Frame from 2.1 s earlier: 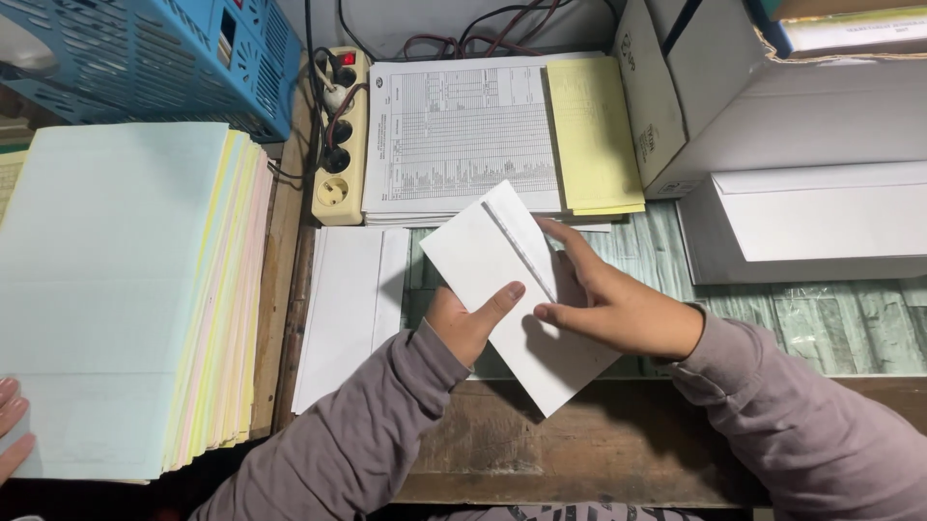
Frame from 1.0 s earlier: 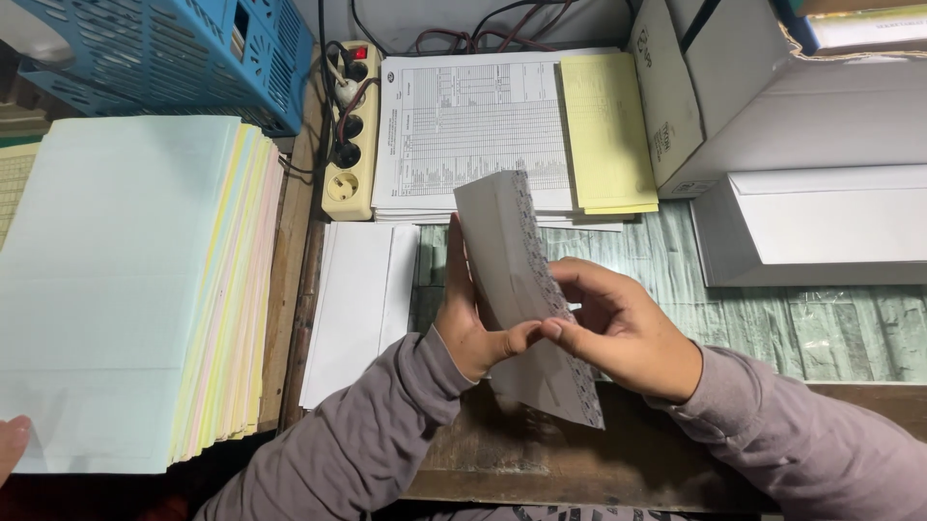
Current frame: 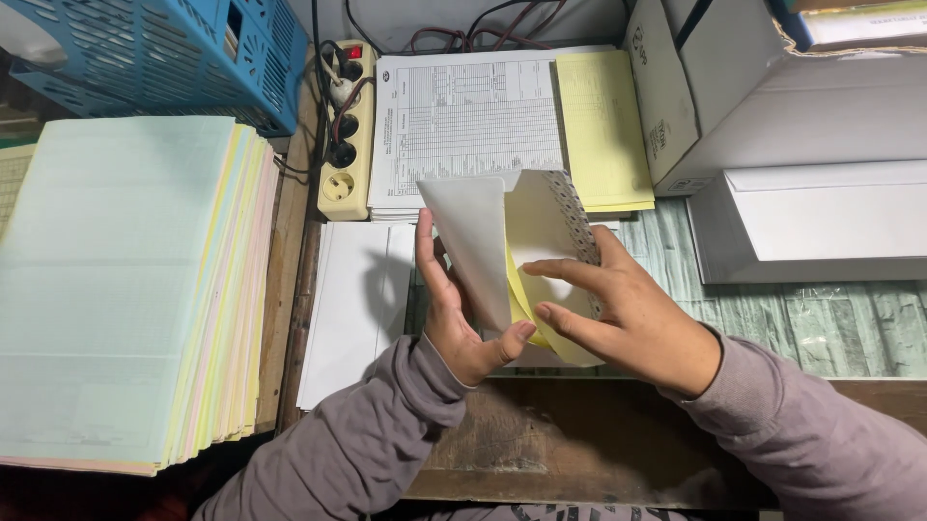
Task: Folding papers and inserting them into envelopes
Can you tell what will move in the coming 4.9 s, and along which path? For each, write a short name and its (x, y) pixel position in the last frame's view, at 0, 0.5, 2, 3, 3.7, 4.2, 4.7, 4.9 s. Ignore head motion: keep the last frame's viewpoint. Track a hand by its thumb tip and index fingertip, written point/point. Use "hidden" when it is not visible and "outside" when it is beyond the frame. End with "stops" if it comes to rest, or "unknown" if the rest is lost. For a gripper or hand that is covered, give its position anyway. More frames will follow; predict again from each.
white envelope: (500, 260) (499, 262) (462, 263) (486, 257) (488, 261) (476, 268) (476, 275) (425, 289)
folded yellow paper: (521, 301) (528, 312) (536, 235) (599, 167) (600, 134) stops
left hand: (527, 320)/(428, 209) (535, 330)/(424, 221) (505, 276)/(395, 212) (509, 277)/(402, 207) (516, 284)/(408, 208) (516, 287)/(456, 247) (522, 326)/(470, 247) (469, 333)/(423, 263)
right hand: (540, 313)/(525, 269) (528, 317)/(520, 280) (569, 278)/(566, 219) (612, 256)/(610, 198) (628, 223)/(618, 182) (558, 260)/(521, 290) (568, 304)/(511, 295) (575, 288)/(518, 289)

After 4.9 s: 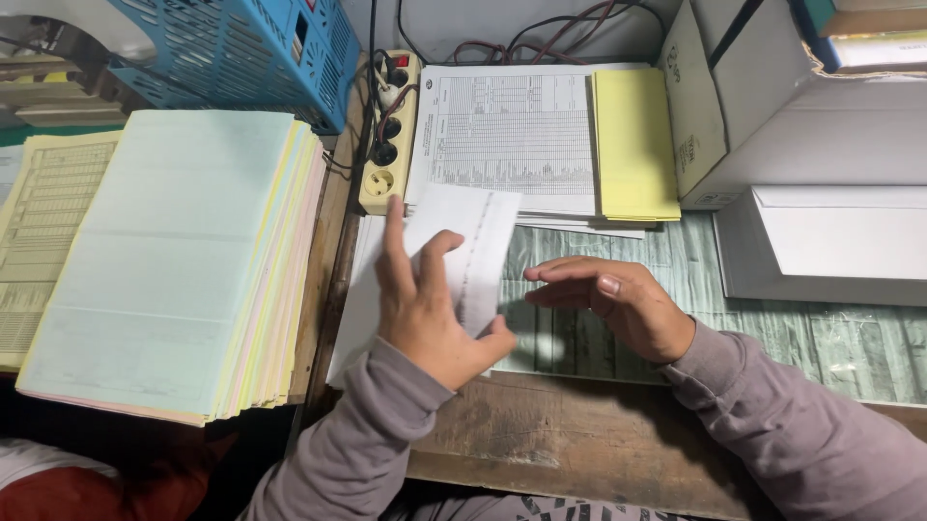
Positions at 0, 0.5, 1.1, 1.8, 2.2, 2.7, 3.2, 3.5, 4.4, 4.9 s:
white envelope: (461, 268) (403, 292) (400, 303) stops
white envelope: (852, 232) (852, 232) (852, 232) (852, 232) (852, 232) (873, 235) (855, 230) (605, 334) (536, 310) (547, 283)
left hand: (494, 319)/(457, 250) (429, 340)/(399, 297) (436, 269)/(410, 224) (456, 266)/(434, 258) (575, 379)/(553, 372) (494, 340)/(461, 292) (588, 380)/(565, 313) (622, 446)/(567, 278) (545, 293)/(523, 275) (542, 275)/(531, 284)
right hand: (598, 280)/(543, 281) (564, 274)/(527, 279) (556, 279)/(527, 288) (639, 301)/(628, 287) (801, 302)/(814, 216) (870, 256)/(851, 243) (918, 259)/outside (606, 354)/(590, 329) (567, 312)/(554, 249) (609, 262)/(595, 258)

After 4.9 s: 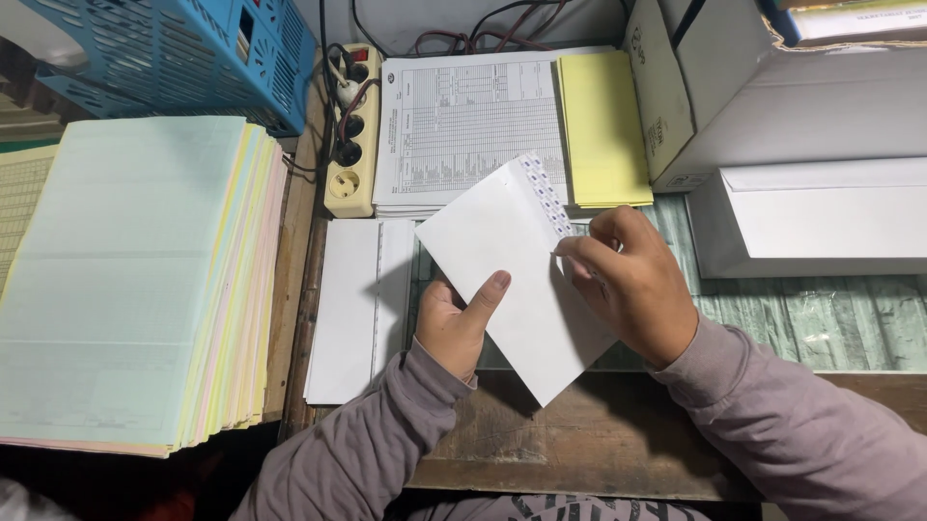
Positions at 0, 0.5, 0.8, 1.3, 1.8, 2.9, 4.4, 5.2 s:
white envelope: (519, 279) (514, 279) (514, 290) (508, 296) (508, 296) (501, 297) (479, 261) (498, 265)
folded yellow paper: hidden hidden hidden hidden hidden (552, 279) (595, 157) (597, 128)
left hand: (513, 272)/(503, 282) (488, 254)/(485, 272) (482, 255)/(482, 246) (475, 256)/(469, 243) (464, 249)/(463, 243) (426, 261)/(428, 248) (464, 264)/(422, 229) (485, 268)/(452, 232)
right hand: (581, 253)/(567, 250) (564, 275)/(543, 270) (550, 293)/(546, 289) (544, 291)/(541, 267) (546, 296)/(539, 276) (555, 286)/(560, 261) (589, 242)/(572, 206) (561, 209)/(567, 187)

